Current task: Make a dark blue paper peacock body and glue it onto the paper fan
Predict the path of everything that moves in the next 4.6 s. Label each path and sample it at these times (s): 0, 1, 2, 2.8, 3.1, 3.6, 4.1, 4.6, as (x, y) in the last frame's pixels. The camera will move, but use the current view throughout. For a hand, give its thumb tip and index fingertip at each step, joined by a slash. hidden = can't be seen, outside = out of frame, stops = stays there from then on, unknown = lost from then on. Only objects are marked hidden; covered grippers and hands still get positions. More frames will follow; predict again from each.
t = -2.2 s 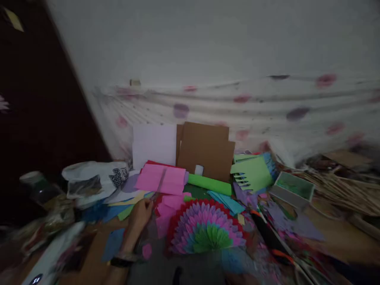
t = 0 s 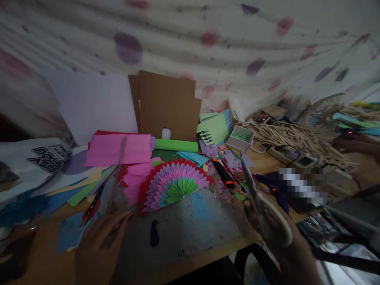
white-handled scissors: (264, 207) (213, 202) (214, 216) (196, 221) (193, 223) (193, 222) (169, 224) (148, 225)
left hand: (128, 221)/(130, 215) (155, 228)/(160, 220) (169, 199)/(168, 197) (174, 207)/(180, 203) (172, 210)/(179, 205) (171, 212)/(179, 206) (144, 222)/(150, 215) (129, 222)/(137, 212)
right hand: (262, 211)/(250, 197) (195, 206)/(204, 195) (200, 222)/(198, 215) (179, 239)/(180, 204) (177, 238)/(177, 217) (176, 240)/(177, 219) unknown

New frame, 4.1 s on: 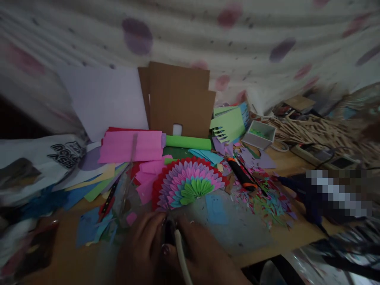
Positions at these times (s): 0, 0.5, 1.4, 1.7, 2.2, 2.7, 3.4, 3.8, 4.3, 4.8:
white-handled scissors: (186, 231) (165, 230) (167, 228) (173, 224) (177, 212) (179, 210) (199, 205) (226, 208) (177, 226) (173, 225)
small pink paper scrap: hidden (152, 214) (158, 213) (164, 211) (167, 205) (168, 203) (145, 194) (146, 197) (163, 207) (162, 206)
left hand: (159, 226)/(164, 217) (144, 225)/(151, 214) (149, 222)/(157, 212) (152, 217)/(162, 209) (158, 205)/(168, 198) (160, 201)/(169, 196) (142, 194)/(148, 190) (143, 197)/(150, 193) (157, 208)/(163, 210) (156, 207)/(164, 208)

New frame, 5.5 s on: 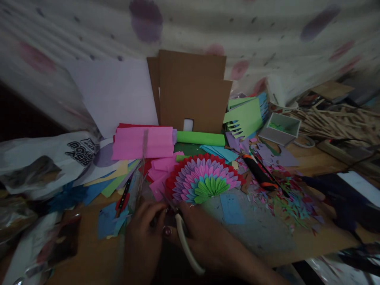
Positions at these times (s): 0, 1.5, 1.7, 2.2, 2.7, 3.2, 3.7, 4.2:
white-handled scissors: (179, 224) (187, 212) (186, 209) (207, 205) (191, 224) (191, 229) (186, 222) (187, 214)
small pink paper scrap: (168, 209) (177, 201) (176, 200) (158, 199) (176, 207) (177, 212) (174, 207) (173, 202)
left hand: (162, 209)/(168, 209) (167, 204)/(176, 200) (167, 200)/(175, 199) (156, 198)/(159, 196) (171, 211)/(174, 208) (171, 215)/(175, 216) (167, 209)/(158, 220) (165, 204)/(157, 219)
right hand: (169, 230)/(174, 221) (185, 223)/(180, 224) (181, 218)/(178, 221) (196, 212)/(192, 217) (182, 234)/(182, 226) (181, 236)/(183, 230) (176, 229)/(179, 224) (176, 224)/(180, 217)

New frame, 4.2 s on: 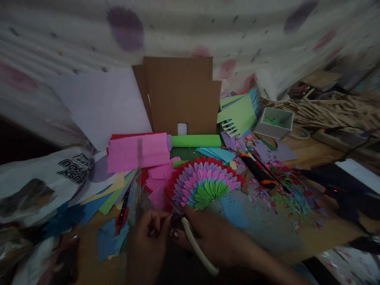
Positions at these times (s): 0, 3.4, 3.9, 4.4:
white-handled scissors: (186, 226) (266, 208) (273, 213) (273, 213)
left hand: (165, 216)/(157, 234) (168, 194)/(173, 195) (166, 188)/(166, 186) (167, 185)/(167, 187)
right hand: (177, 238)/(181, 229) (268, 211)/(256, 205) (222, 203)/(221, 208) (213, 203)/(217, 200)

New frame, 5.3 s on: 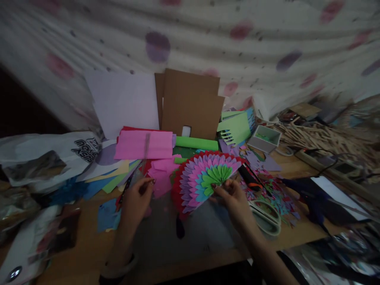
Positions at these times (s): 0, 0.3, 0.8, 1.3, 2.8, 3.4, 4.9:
multicolored paper fan: (206, 179) (215, 164) (208, 148) (194, 147) (184, 162) stops
dark blue paper peacock body: (180, 227) (180, 227) (180, 227) (180, 227) (171, 229) (166, 226) (164, 210)
left hand: (152, 183)/(154, 181) (161, 187)/(164, 185) (174, 194)/(177, 192) (172, 175)/(168, 171) (179, 223)/(175, 224) (174, 218)/(174, 217) (175, 214)/(183, 210)
right hand: (212, 183)/(227, 187) (224, 175)/(234, 169) (229, 173)/(237, 170) (201, 156)/(210, 161) (202, 194)/(201, 194) (206, 192)/(203, 193) (202, 194)/(199, 195)

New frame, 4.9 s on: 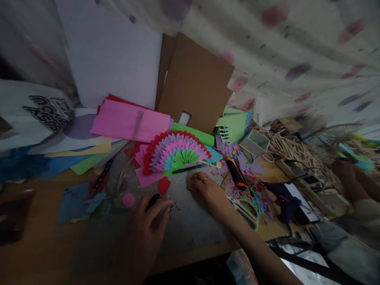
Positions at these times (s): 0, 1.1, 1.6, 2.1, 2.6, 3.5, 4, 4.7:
dark blue paper peacock body: (152, 202) hidden hidden hidden hidden (151, 209) stops
left hand: (164, 207)/(172, 203) (181, 186)/(181, 190) (180, 186)/(177, 192) (184, 186)/(186, 193) (177, 183)/(177, 186) (166, 214)/(168, 214) (167, 218)/(170, 218) (169, 217)/(169, 218)
right hand: (192, 188)/(189, 188) (197, 188)/(193, 188) (196, 190)/(192, 189) (202, 190)/(194, 187) (193, 193)/(188, 189) (196, 216)/(193, 198) (209, 232)/(202, 222) (220, 220)/(214, 223)

